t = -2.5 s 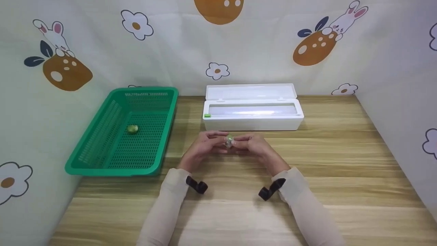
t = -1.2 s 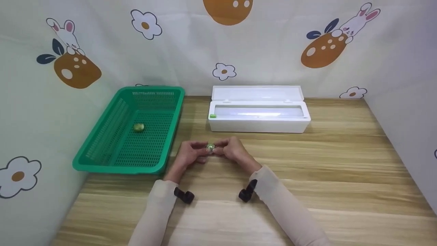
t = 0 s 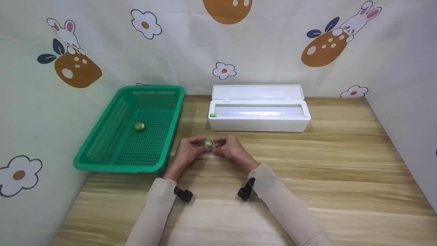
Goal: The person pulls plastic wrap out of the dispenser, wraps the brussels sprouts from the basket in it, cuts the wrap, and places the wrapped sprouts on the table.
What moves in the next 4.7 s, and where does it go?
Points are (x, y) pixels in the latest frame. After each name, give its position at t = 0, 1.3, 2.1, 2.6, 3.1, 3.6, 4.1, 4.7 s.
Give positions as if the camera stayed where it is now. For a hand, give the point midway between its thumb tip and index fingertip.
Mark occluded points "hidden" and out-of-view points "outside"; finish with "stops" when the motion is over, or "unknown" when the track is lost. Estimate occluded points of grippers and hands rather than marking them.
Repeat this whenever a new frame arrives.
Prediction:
left hand: (204, 145) (209, 146) (211, 148) (208, 148) (206, 147) (200, 144) (198, 141) (209, 126)
right hand: (210, 149) (216, 147) (215, 149) (210, 148) (210, 149) (210, 148) (219, 143) (243, 128)

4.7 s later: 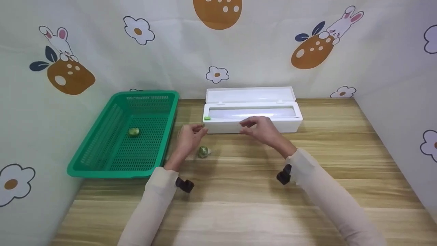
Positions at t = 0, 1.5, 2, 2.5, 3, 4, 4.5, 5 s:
left hand: (204, 129) (218, 113) (216, 116) (217, 119) (217, 120) (216, 118) (215, 111) (215, 107)
right hand: (237, 130) (281, 114) (282, 116) (280, 117) (280, 119) (280, 117) (282, 110) (281, 107)

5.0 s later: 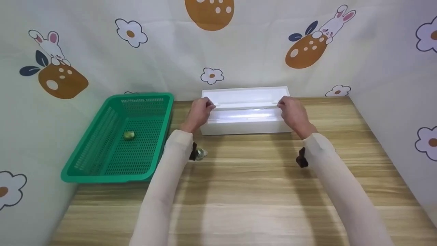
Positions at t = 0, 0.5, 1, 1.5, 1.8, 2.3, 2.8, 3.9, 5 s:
clear plastic wrap sheet: (246, 111) (246, 111) (246, 111) (246, 107) (247, 104) (247, 99) (249, 93) (250, 82) (252, 92)
left hand: (211, 108) (211, 111) (209, 109) (208, 102) (208, 97) (207, 87) (205, 75) (201, 52) (197, 77)
right hand: (277, 107) (276, 107) (280, 107) (281, 102) (284, 97) (288, 87) (292, 74) (302, 51) (312, 72)

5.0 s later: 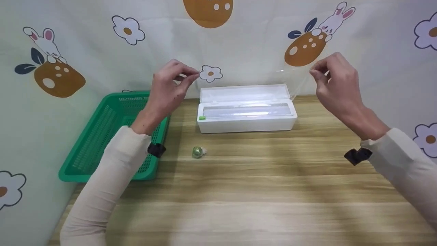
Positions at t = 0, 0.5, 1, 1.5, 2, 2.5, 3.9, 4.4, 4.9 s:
clear plastic wrap sheet: (251, 91) (251, 100) (250, 136) (250, 152) (250, 153) stops
left hand: (196, 76) (194, 94) (202, 156) (207, 186) (213, 191) (209, 194) (159, 128) (134, 113) (117, 111)
right hand: (311, 70) (315, 86) (299, 148) (296, 182) (298, 185) (288, 188) (292, 189) stops

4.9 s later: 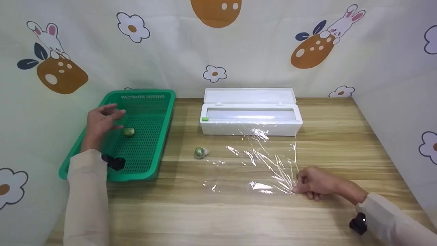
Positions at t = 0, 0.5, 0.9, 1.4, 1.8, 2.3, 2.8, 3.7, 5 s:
green brussels sprout: (129, 132) (129, 132) (129, 132) (129, 133) (130, 132) (129, 119) (135, 99) (192, 102) (255, 153)
left hand: (119, 109) (116, 121) (118, 130) (127, 133) (128, 132) (127, 119) (131, 100) (189, 104) (254, 155)

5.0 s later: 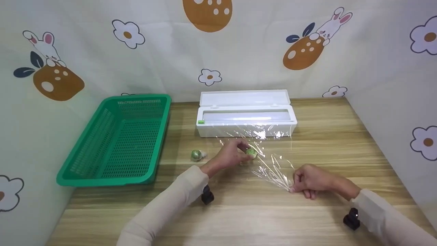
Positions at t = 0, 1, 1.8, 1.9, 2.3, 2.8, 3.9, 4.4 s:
green brussels sprout: (251, 153) (250, 165) (249, 166) (249, 166) (245, 170) (239, 183) (248, 166) (249, 166)
clear plastic wrap sheet: (255, 157) (254, 157) (251, 157) (251, 157) (249, 157) (248, 158) (248, 148) (249, 148)
left hand: (250, 155) (249, 167) (214, 191) (213, 191) (207, 192) (202, 189) (203, 162) (206, 161)
right hand: (292, 193) (291, 193) (292, 193) (292, 193) (292, 193) (294, 193) (292, 169) (292, 160)

